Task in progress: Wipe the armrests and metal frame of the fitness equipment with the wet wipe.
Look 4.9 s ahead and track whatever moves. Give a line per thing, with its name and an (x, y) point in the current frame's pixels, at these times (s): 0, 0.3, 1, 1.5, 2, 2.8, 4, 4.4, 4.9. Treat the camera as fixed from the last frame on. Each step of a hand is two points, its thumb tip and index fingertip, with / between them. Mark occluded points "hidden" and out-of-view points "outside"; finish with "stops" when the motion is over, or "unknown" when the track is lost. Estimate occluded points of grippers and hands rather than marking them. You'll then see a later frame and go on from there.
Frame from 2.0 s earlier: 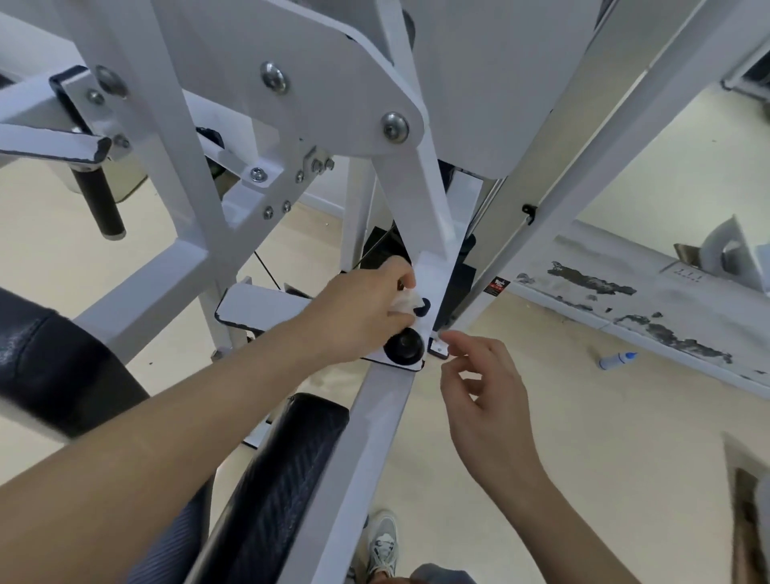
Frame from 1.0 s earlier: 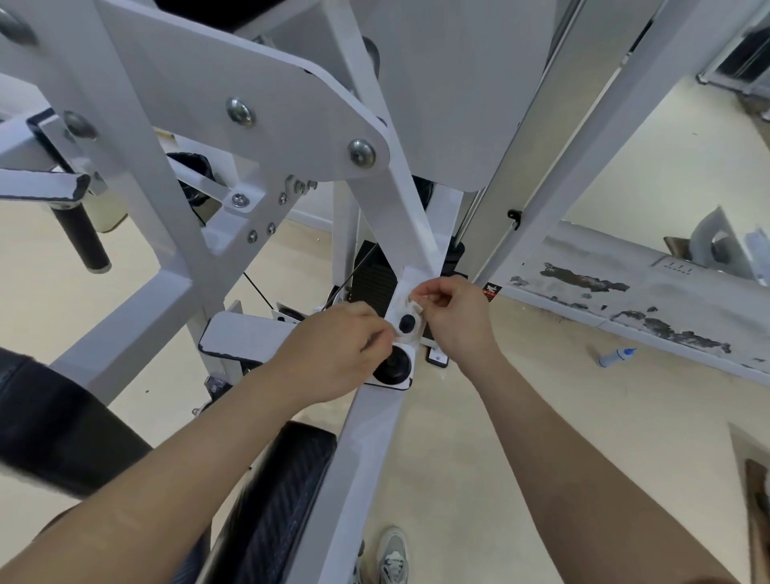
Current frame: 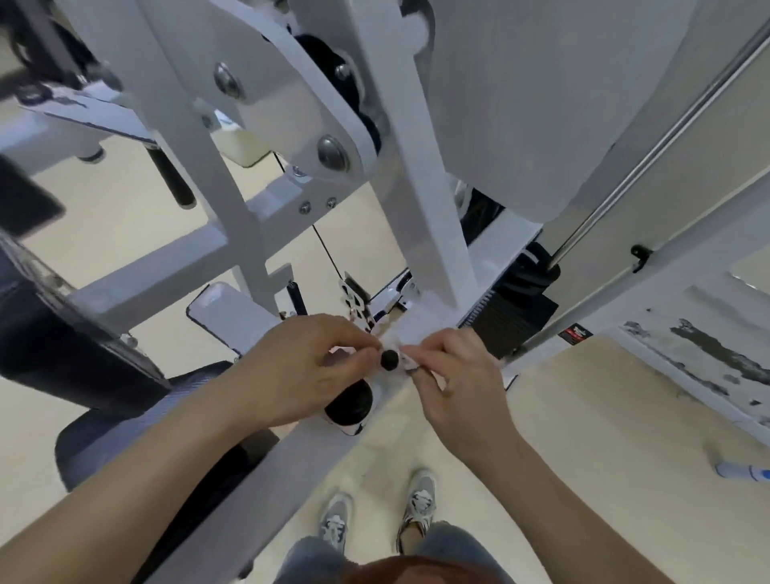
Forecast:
white wet wipe: (403, 360) (407, 337) (450, 301) (488, 293) (452, 278) (385, 209) (373, 91) (279, 65) outside
left hand: (383, 341)/(386, 352) (403, 315)/(412, 321) (469, 318)/(464, 277) (473, 323)/(447, 302) (429, 268)/(402, 305) (393, 321)/(389, 338) (352, 123)/(329, 2) (240, 109)/outside (232, 116)/(196, 74)
right hand: (425, 358)/(409, 342) (422, 351)/(404, 337) (480, 294)/(457, 300) (548, 255)/(530, 276) (448, 279)/(485, 240) (406, 200)/(452, 142) (374, 114)/(348, 53) (301, 143)/(287, 127) (232, 77)/(238, 66)

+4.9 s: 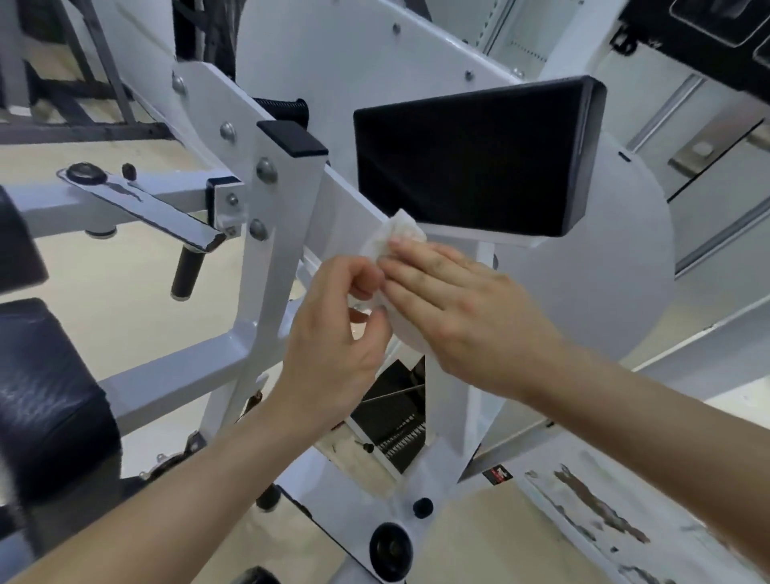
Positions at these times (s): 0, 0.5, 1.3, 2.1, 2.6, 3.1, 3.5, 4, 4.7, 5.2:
white wet wipe: (393, 237) (394, 251) (362, 268) (427, 314) (400, 301) (379, 312) (411, 335) (431, 215) (366, 171) (300, 139)
left hand: (385, 303)/(387, 282) (374, 269)/(385, 266) (408, 306)/(349, 256) (421, 304)/(423, 300) (395, 301)/(409, 297) (380, 308)/(388, 301) (422, 339)/(413, 323) (405, 260)/(425, 231) (336, 208)/(355, 183) (293, 129)/(308, 145)
right hand: (414, 293)/(392, 270) (425, 309)/(414, 271) (418, 320)/(396, 288) (477, 347)/(462, 302) (498, 371)/(484, 320) (497, 393)/(488, 340) (510, 411)/(479, 399) (460, 316)/(456, 259) (393, 270)/(390, 216) (312, 143)/(288, 97)

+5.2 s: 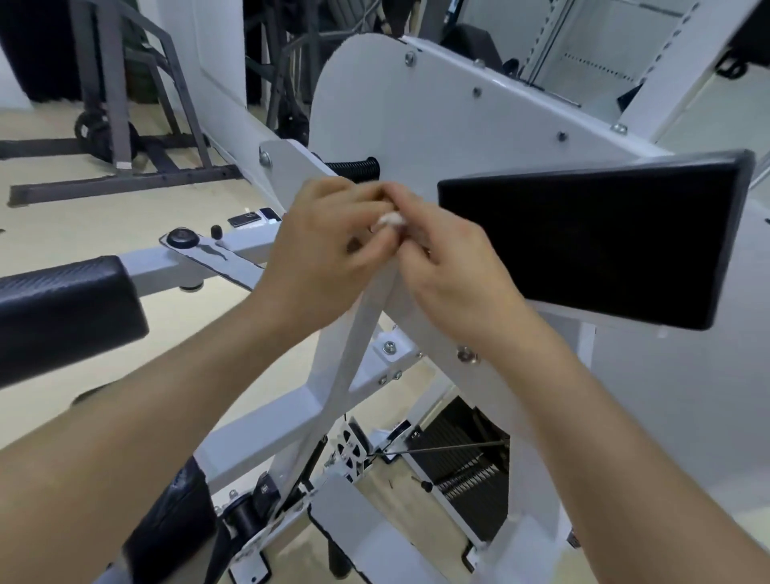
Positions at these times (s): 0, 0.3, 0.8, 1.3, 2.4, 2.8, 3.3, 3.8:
white wet wipe: (390, 222) (378, 236) (331, 355) (302, 395) (261, 397) (280, 408) (302, 419) (322, 431)
left hand: (384, 215)/(396, 225) (387, 239)/(391, 220) (338, 359)/(332, 358) (291, 381)/(280, 400) (220, 407)/(178, 425) (221, 399)/(211, 411) (211, 413)/(220, 416) (291, 427)/(295, 370)
right hand: (403, 228)/(378, 181) (395, 242)/(388, 210) (345, 353)/(333, 346) (299, 401)/(310, 372) (258, 489)/(235, 409) (225, 503)/(221, 421) (218, 497)/(200, 441) (349, 426)/(336, 412)

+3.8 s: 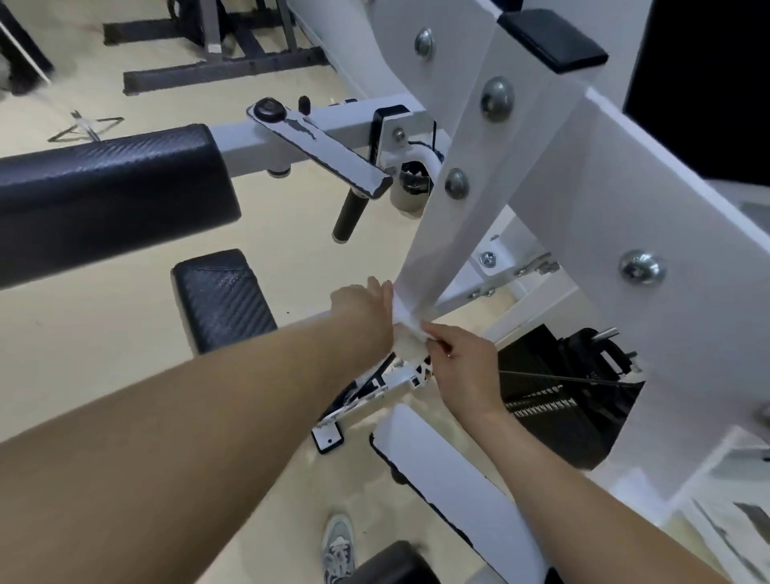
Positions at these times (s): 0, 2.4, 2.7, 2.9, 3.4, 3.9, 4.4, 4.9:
white wet wipe: (409, 338) (501, 266) (471, 310) (453, 315) (408, 328) (398, 337) (486, 239) (519, 155)
left hand: (377, 329)/(385, 272) (491, 282)/(500, 268) (453, 321)/(468, 317) (399, 325)/(417, 308) (392, 331)/(400, 317) (376, 338)/(394, 317) (461, 253)/(478, 233) (478, 216)/(507, 161)

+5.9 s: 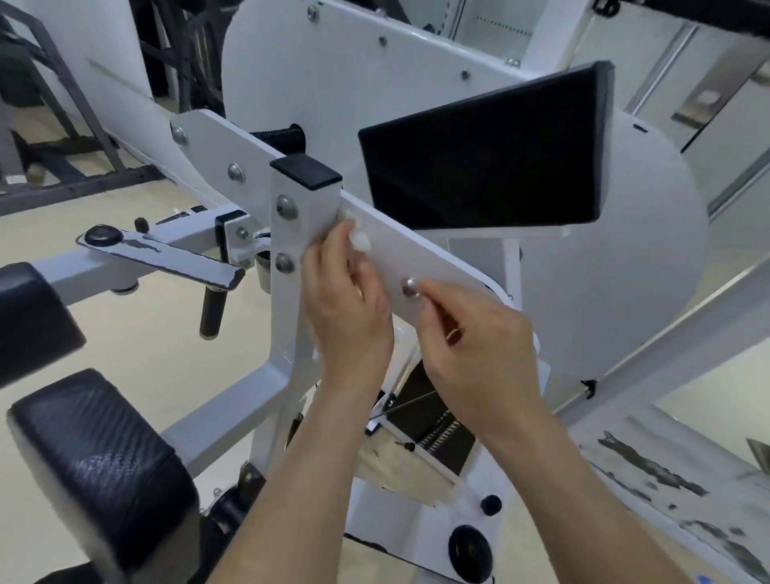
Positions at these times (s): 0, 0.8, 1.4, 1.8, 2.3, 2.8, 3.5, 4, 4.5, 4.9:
white wet wipe: (356, 237) (420, 306) (474, 343) (538, 351) (546, 424) (556, 495) (482, 436) (517, 416) (497, 391) (517, 374)
left hand: (362, 260)/(360, 230) (392, 314)/(408, 305) (469, 348)/(486, 336) (528, 353)/(523, 352) (534, 416)/(541, 419) (532, 412)/(530, 429) (500, 470)/(497, 460) (505, 492)/(512, 440) (520, 443)/(515, 423) (523, 440)/(530, 412)
right hand: (432, 299)/(418, 300) (522, 317)/(504, 306) (524, 361)/(525, 329) (545, 353)/(531, 332) (560, 411)/(559, 409) (548, 481)/(534, 482) (501, 435)/(509, 426) (530, 403)/(511, 403) (513, 370)/(520, 367) (519, 416)/(527, 383)

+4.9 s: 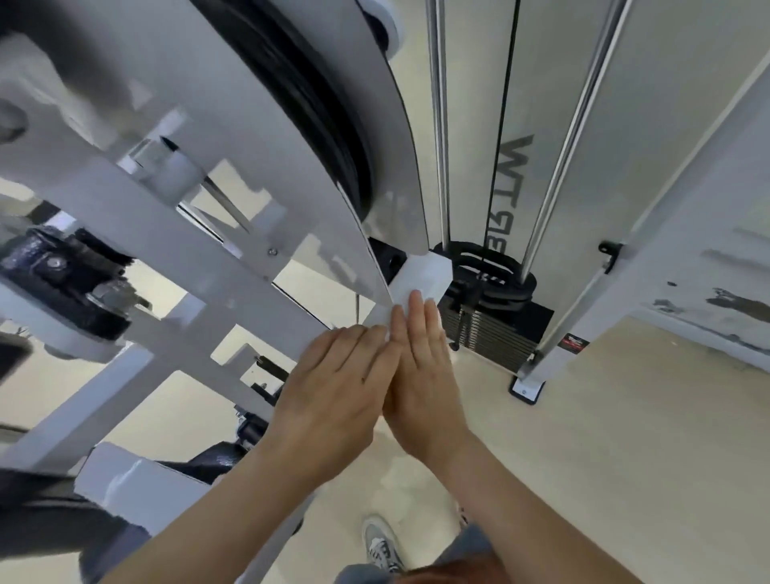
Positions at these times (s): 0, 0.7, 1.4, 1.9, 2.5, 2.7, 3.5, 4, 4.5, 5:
white wet wipe: (410, 287) (444, 237) (370, 336) (224, 289) (93, 177) (123, 220) hidden outside outside outside
left hand: (354, 388)/(378, 347) (362, 393)/(355, 360) (309, 445)/(332, 382) (225, 459)/(239, 364) outside/(3, 256) outside outside outside outside outside
right hand: (385, 349)/(404, 301) (415, 296)/(416, 263) (360, 370)/(352, 344) (225, 300)/(227, 268) (158, 258)/(116, 214) (162, 240)/(104, 198) outside outside outside unknown

